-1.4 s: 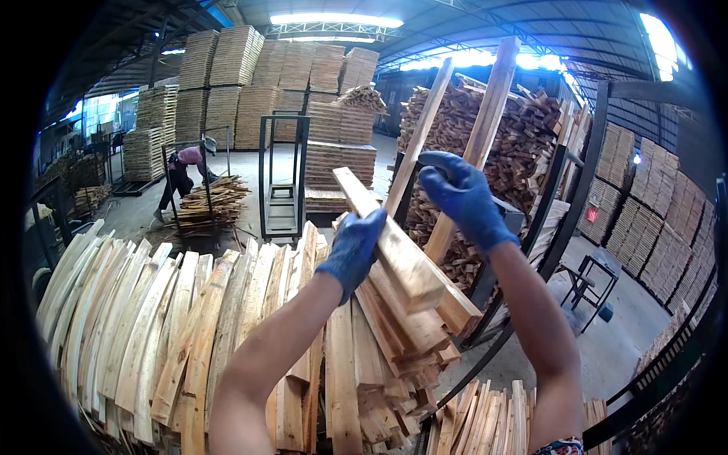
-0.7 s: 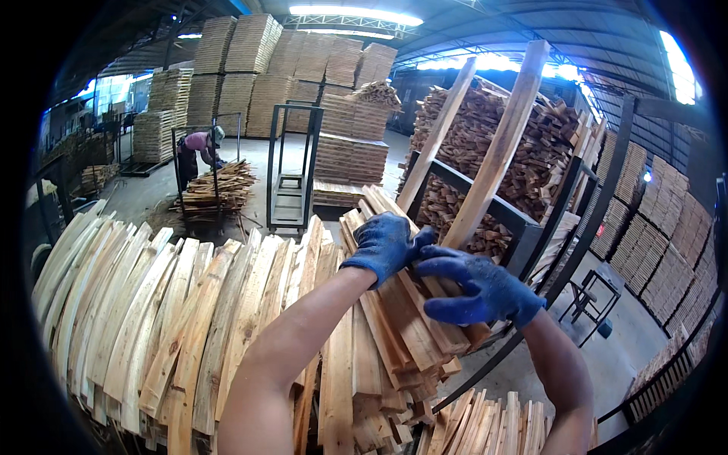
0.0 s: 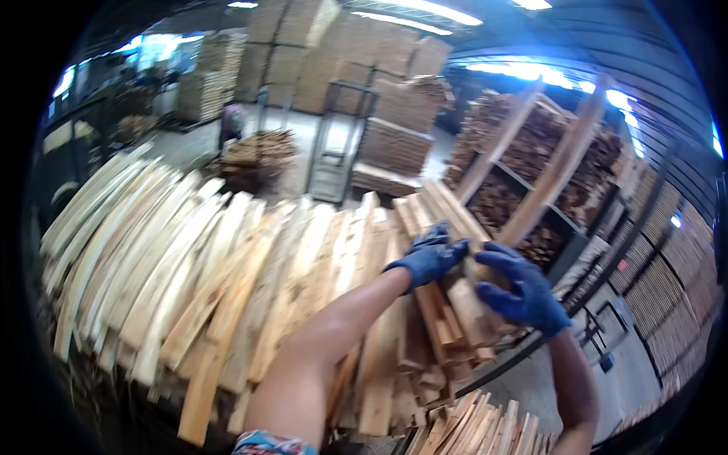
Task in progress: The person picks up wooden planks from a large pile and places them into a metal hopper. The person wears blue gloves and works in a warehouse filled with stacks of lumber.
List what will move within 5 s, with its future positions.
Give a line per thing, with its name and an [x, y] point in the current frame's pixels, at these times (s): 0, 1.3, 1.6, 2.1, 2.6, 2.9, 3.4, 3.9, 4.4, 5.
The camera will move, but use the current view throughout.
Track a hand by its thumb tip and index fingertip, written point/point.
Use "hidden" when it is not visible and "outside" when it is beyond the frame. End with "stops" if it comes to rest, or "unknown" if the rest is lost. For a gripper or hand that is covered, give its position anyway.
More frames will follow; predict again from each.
thick pale wooden plank: [455, 267] [476, 249] [476, 249] [476, 249] [476, 249] [476, 249] hidden hidden hidden hidden
long golden wooden plank: [227, 313] [222, 313] [218, 327] [379, 255] [510, 243] [468, 212] hidden hidden hidden hidden
left hand: [467, 244]/[447, 225] [193, 353]/[206, 324] [203, 375]/[229, 365] [399, 341]/[394, 277] [342, 287]/[348, 270] [230, 344]/[241, 315] outside outside outside unknown
right hand: [485, 291]/[488, 255] [203, 390]/[228, 349] [206, 413]/[213, 369] [342, 212]/[392, 168] [494, 235]/[502, 228] [481, 218]/[484, 191] [127, 435]/[100, 411] outside outside unknown

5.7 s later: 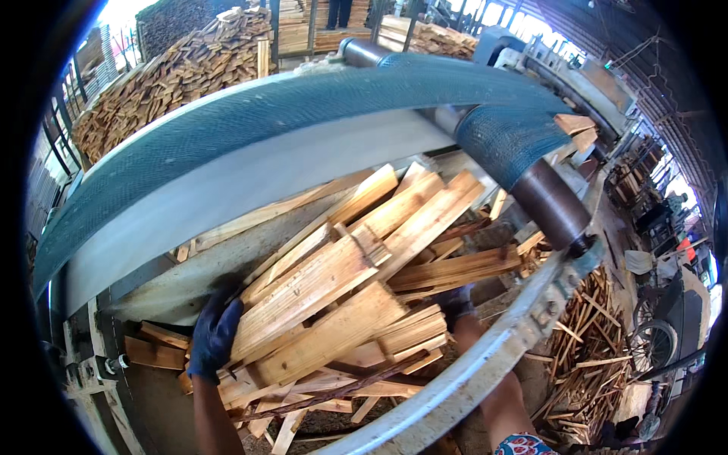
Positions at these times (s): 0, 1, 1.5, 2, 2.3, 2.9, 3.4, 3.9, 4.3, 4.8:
small bunch of wooden planks: [336, 330] [371, 394] [351, 414] [356, 447] stops
thin reddish bark-edged strip: hidden hidden hidden hidden hidden [396, 413] [421, 410] [472, 441] outside [251, 413]
tan wooden plank: hidden hidden hidden hidden hidden hidden [444, 348] [449, 410] [366, 448] [349, 440]
narrow tan wooden slat: hidden hidden hidden hidden hidden hidden [428, 370] [478, 411] [382, 446] [560, 376]
left hand: [237, 305]/[234, 290] [308, 400]/[296, 382] [344, 445]/[337, 433] outside [365, 440]/[359, 431] [391, 416]/[373, 419] [496, 423]/[501, 418] [541, 435]/[539, 428] [490, 449]/[484, 444] [581, 421]/[576, 415]
right hand: [454, 261]/[443, 255] [434, 361]/[428, 350] [467, 382]/[447, 380] [418, 438]/[408, 426] [427, 374]/[415, 353] [441, 364]/[433, 347] [491, 391]/[481, 376] [513, 434]/[503, 427] [449, 452]/[431, 439] [597, 380]/[583, 369]

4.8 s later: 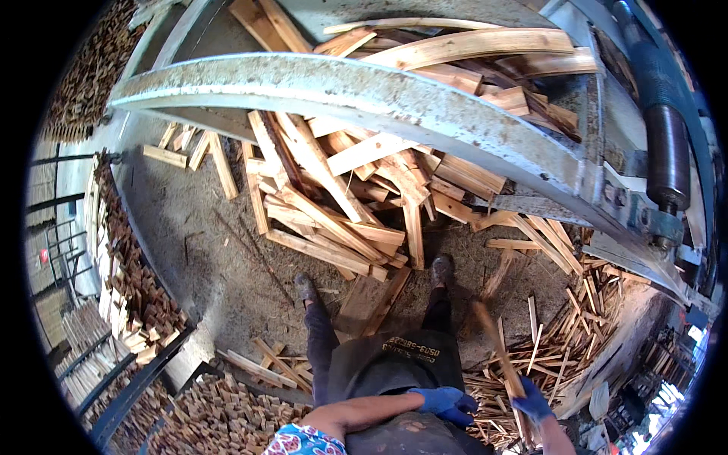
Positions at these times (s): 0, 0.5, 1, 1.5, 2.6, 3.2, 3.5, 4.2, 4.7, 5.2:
flat light wooden plank: [469, 176] [469, 176] [428, 184] [312, 185] [312, 185] hidden hidden hidden hidden hidden
handful of light wooden boards: hidden hidden [355, 99] [355, 99] [337, 132] [314, 185] hidden hidden hidden hidden
broad tan wooden board: hidden hidden hidden hidden hidden [423, 71] [432, 98] [438, 130] hidden hidden
wide orange-toned plank: hidden hidden hidden hidden hidden [436, 27] [436, 27] [428, 54] [497, 147] [556, 90]
left hand: [473, 410]/[476, 401] [358, 183]/[339, 178] [354, 165]/[332, 168] [328, 194]/[312, 188] [270, 174]/[273, 171] [365, 111]/[355, 89] [379, 111]/[366, 85] [404, 68]/[403, 45] [415, 118]/[401, 119] [417, 139]/[416, 141]
right hand: [513, 401]/[518, 380] [464, 217]/[464, 191] [480, 251]/[494, 220] [435, 142]/[426, 100] [362, 153]/[366, 111] [445, 68]/[459, 51] [431, 125]/[448, 103] [532, 78]/[526, 77] [504, 143]/[500, 125] [567, 80]/[557, 71]

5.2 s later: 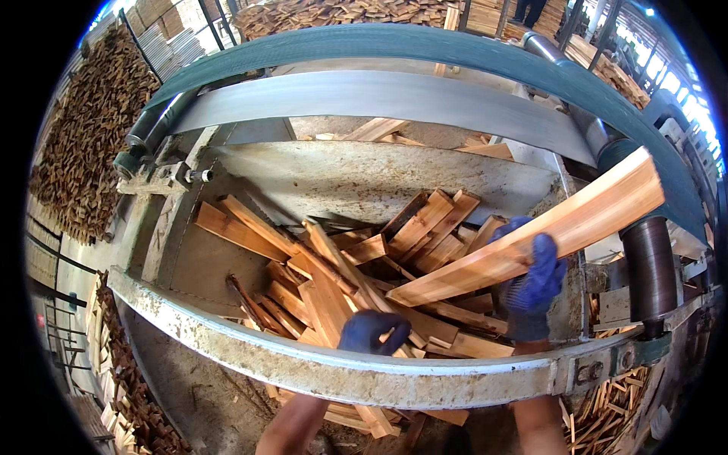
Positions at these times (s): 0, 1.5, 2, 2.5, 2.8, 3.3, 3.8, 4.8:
wide orange-toned plank: [529, 241] [363, 338] hidden hidden hidden hidden hidden hidden
large bunch of wooden planks: hidden [317, 360] [321, 362] [331, 360] [339, 385] [321, 395] stops
long pale pinkish plank: hidden hidden hidden hidden [414, 257] [432, 253] [402, 275] [386, 395]
slim brown wooden plank: hidden hidden hidden hidden hidden hidden [409, 273] [467, 414]
left hand: [403, 328]/[403, 327] [345, 330]/[315, 317] [341, 350]/[310, 336] [337, 360]/[308, 343] [327, 405]/[309, 395] [342, 422]/[329, 419] [340, 434]/[328, 428] outside/[374, 445]
right hand: [538, 241]/[527, 225] [402, 330]/[409, 304] [392, 336]/[397, 315] [435, 343]/[441, 336] [386, 425]/[394, 421] [469, 277]/[471, 242] [451, 311]/[454, 287] outside/[480, 453]

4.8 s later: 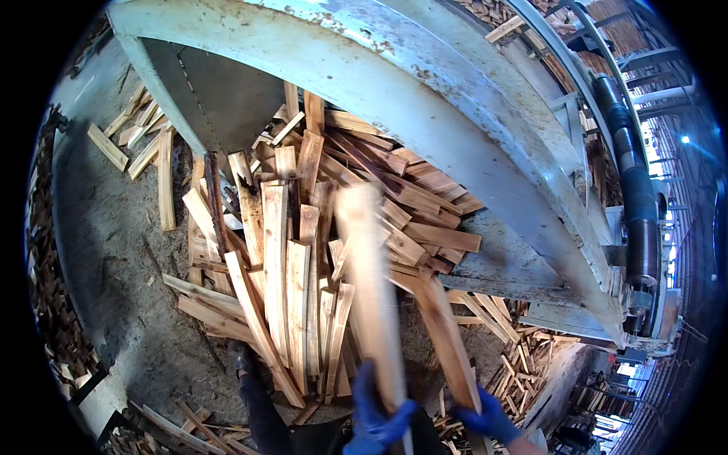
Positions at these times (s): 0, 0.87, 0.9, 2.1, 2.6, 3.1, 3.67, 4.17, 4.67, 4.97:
bunch of narrow wooden slats: hidden [376, 242] [375, 241] [345, 244] [340, 241] [327, 253] [313, 245] stops
flat pinkish wooden plank: hidden hidden hidden [374, 157] [374, 157] [374, 157] [369, 155] [348, 175] [367, 309] [325, 295]
left hand: [410, 399]/[357, 365] [422, 230]/[420, 206] [419, 231]/[418, 207] [360, 291]/[351, 287] [336, 282]/[335, 274] [299, 334]/[305, 315] [299, 297]/[294, 270] [295, 284]/[295, 266] [314, 317]/[299, 294] [316, 362]/[304, 346]
right hand: [450, 412]/[453, 388] [421, 248]/[419, 237] [420, 253]/[418, 241] [397, 290]/[405, 288] [386, 270]/[385, 256] [383, 346]/[392, 318] [408, 167]/[415, 163] [377, 210]/[388, 204] [412, 398]/[410, 397] [385, 272]/[388, 252]

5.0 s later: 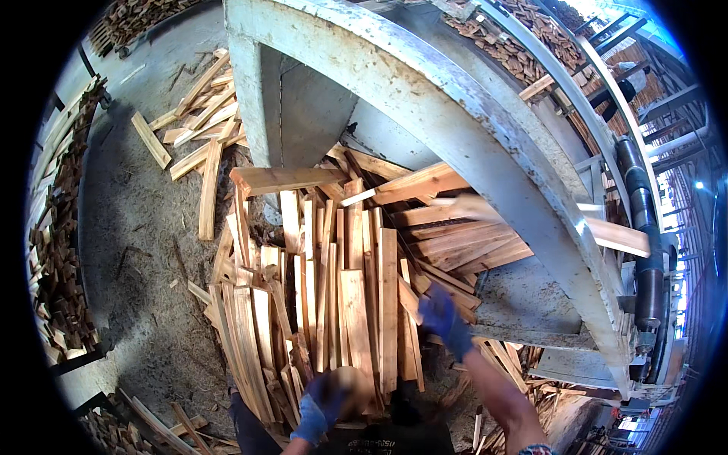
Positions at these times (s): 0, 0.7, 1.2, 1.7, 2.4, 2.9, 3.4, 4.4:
dark bark-covered strip: [485, 187] [485, 187] [485, 187] [485, 187] [485, 187] [431, 210] hidden hidden
short yellowish wooden board: [406, 176] [406, 176] [406, 176] [406, 176] [388, 167] [398, 183] hidden hidden
knotty orange wooden plank: [419, 184] [419, 184] [419, 184] [419, 184] [419, 184] [419, 184] [419, 184] [404, 130]
left hand: [341, 390]/[331, 374] [327, 345]/[320, 323] [328, 302]/[325, 276] [330, 303]/[324, 278] [333, 302]/[330, 283] [333, 301]/[330, 282] [332, 299]/[329, 279] [333, 303]/[329, 285]
right hand: [420, 314]/[423, 296] [417, 135]/[422, 130] [419, 259]/[425, 252] [474, 378]/[486, 357] [423, 197]/[422, 168] [456, 240]/[463, 232] [458, 316]/[468, 295] [404, 141]/[407, 142]

